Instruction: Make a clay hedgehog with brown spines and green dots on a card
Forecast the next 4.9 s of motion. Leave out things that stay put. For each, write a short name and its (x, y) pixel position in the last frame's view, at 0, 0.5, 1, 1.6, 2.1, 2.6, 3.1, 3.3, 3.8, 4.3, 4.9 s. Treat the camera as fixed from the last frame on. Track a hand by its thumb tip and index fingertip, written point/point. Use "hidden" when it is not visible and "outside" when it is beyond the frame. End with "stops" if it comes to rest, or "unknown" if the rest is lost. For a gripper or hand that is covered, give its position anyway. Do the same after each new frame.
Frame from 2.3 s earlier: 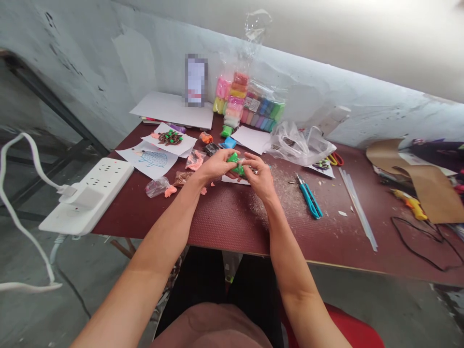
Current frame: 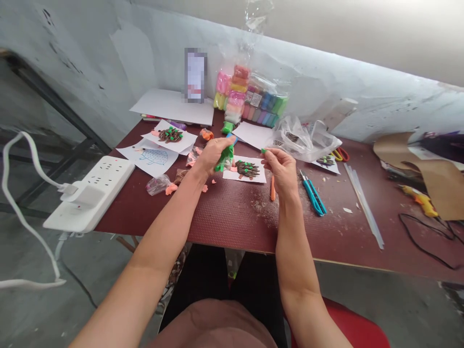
green clay in clear plastic wrapper: (225, 159) (229, 172) (229, 170) (230, 174) (229, 177) (228, 178) (221, 174) (219, 178) (217, 182) stops
small green clay dot: (263, 152) (248, 159) (249, 156) hidden hidden hidden hidden hidden hidden hidden hidden
left hand: (237, 140)/(236, 149) (259, 157)/(248, 166) (254, 154)/(244, 160) (256, 161)/(247, 167) (254, 161)/(245, 173) (253, 162)/(245, 174) (237, 161)/(241, 161) (230, 165)/(235, 162) (231, 170)/(231, 170) stops
right hand: (264, 150)/(261, 151) (245, 160)/(247, 161) (248, 159)/(249, 157) (246, 162)/(245, 159) (247, 163)/(247, 162) (246, 163)/(247, 163) (260, 160)/(259, 163) (260, 170)/(258, 168) (258, 172)/(256, 171) (255, 171)/(253, 172) (255, 171)/(253, 174)

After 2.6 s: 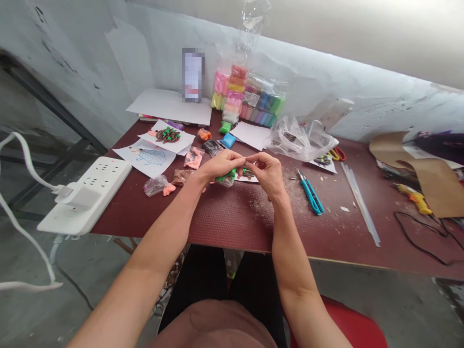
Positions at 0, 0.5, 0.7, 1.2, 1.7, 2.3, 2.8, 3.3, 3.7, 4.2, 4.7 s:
green clay in clear plastic wrapper: (226, 178) (220, 174) (217, 178) (216, 182) (216, 181) (216, 182) (216, 182) (215, 182) (221, 174) (235, 162) (240, 158)
left hand: (251, 162)/(243, 174) (235, 161)/(239, 161) (228, 165)/(233, 162) (229, 170)/(229, 170) (228, 169)/(229, 170) (226, 170)/(230, 170) (226, 170)/(229, 170) (228, 170)/(230, 170) (235, 157)/(235, 162) (241, 158)/(242, 152) (245, 158)/(239, 149)
right hand: (244, 163)/(245, 163) (257, 159)/(257, 162) (258, 170)/(256, 168) (256, 171)/(254, 171) (253, 171)/(251, 172) (253, 171)/(251, 173) (253, 172)/(249, 174) (255, 171)/(251, 171) (266, 160)/(263, 165) (239, 167)/(241, 173) (249, 160)/(245, 162)

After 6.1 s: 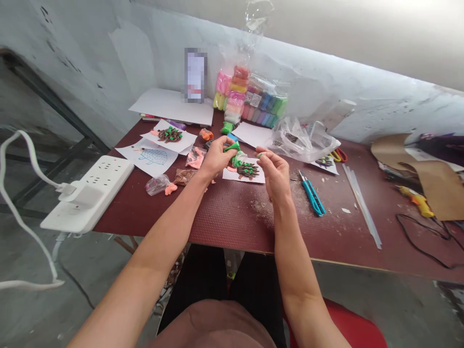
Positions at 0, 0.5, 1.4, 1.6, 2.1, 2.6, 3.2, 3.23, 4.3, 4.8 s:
green clay in clear plastic wrapper: (233, 154) (223, 163) (215, 178) stops
left hand: (237, 152)/(236, 147) (233, 143)/(234, 157) (226, 168)/(230, 161) (223, 167)/(228, 164) stops

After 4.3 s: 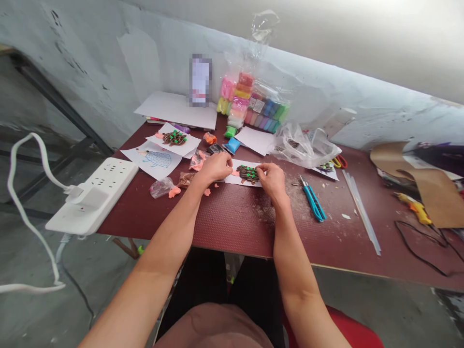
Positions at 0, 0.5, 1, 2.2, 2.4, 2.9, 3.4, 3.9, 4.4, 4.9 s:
green clay in clear plastic wrapper: (218, 184) (218, 183) (236, 164) (237, 162) (237, 163) (231, 159) (220, 184) (217, 186) stops
left hand: (229, 170)/(230, 169) (228, 169)/(231, 169) (236, 160)/(243, 156) (240, 161)/(240, 157) (240, 160)/(240, 157) (233, 154)/(239, 152) (231, 168)/(233, 170) (233, 178)/(235, 160) stops
right hand: (259, 170)/(254, 169) (261, 170)/(257, 169) (245, 168)/(244, 171) (241, 171)/(238, 172) (241, 172)/(241, 175) (264, 161)/(263, 163) (264, 169)/(264, 174) (268, 174)/(263, 172) (267, 175)/(264, 175) (263, 176)/(260, 176)

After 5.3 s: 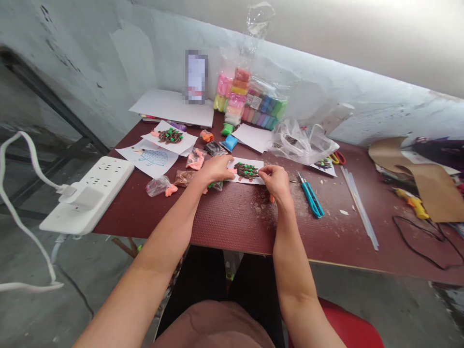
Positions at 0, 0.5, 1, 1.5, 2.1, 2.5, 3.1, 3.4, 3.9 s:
left hand: (232, 177)/(233, 161) (231, 177)/(233, 162) (231, 176)/(233, 161) (232, 176)/(232, 161) (231, 176)/(232, 162) (229, 174)/(232, 160) (219, 164)/(221, 163) stops
right hand: (260, 173)/(257, 173) (260, 172)/(257, 173) (259, 172)/(256, 173) (259, 172)/(256, 173) (259, 172)/(256, 173) (266, 170)/(261, 170) (265, 169)/(262, 171) (262, 168)/(261, 168) (264, 167)/(265, 167)

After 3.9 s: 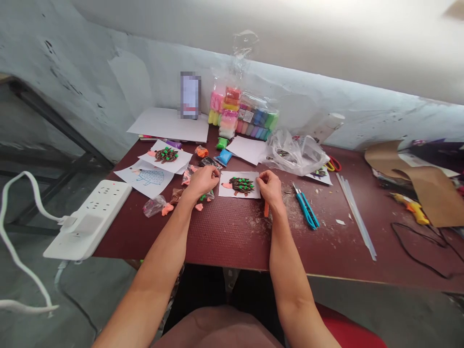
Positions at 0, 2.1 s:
left hand: (215, 178)/(219, 177) (224, 188)/(223, 183)

